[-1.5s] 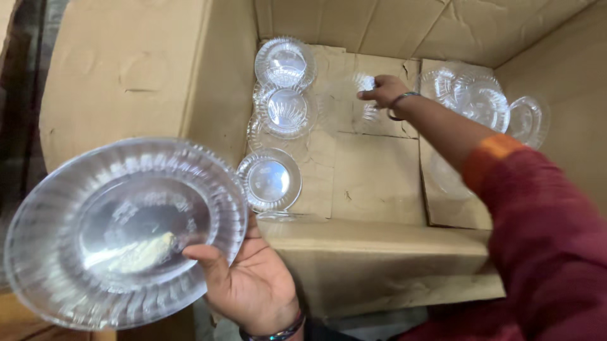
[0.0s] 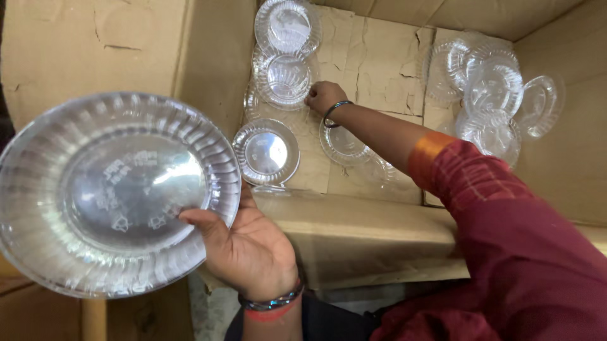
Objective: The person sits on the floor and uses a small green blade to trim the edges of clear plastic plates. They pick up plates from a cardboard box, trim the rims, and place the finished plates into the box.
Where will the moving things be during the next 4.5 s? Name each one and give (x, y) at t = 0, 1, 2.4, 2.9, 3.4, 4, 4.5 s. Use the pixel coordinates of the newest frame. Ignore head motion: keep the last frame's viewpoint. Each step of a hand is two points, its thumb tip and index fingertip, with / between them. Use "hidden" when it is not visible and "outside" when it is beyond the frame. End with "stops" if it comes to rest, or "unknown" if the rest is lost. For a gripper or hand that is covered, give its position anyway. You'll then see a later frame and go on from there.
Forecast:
stack of clear plastic plates: (118, 194) (126, 192) (131, 188) (136, 186) (155, 178) (165, 174) (165, 175)
clear plastic plate: (279, 112) (342, 133) (337, 106) (343, 126) (329, 156) (315, 120) (342, 166)
left hand: (187, 218)/(179, 179) (187, 218)/(186, 179) (188, 213)/(192, 179) (192, 213)/(190, 180) (204, 208)/(207, 181) (208, 201)/(211, 173) (206, 201)/(207, 172)
right hand: (302, 95)/(310, 90) (353, 112)/(354, 92) (367, 67)/(360, 59) (355, 92)/(352, 89) (313, 136)/(315, 126) (345, 75)/(344, 81) (350, 145)/(350, 132)

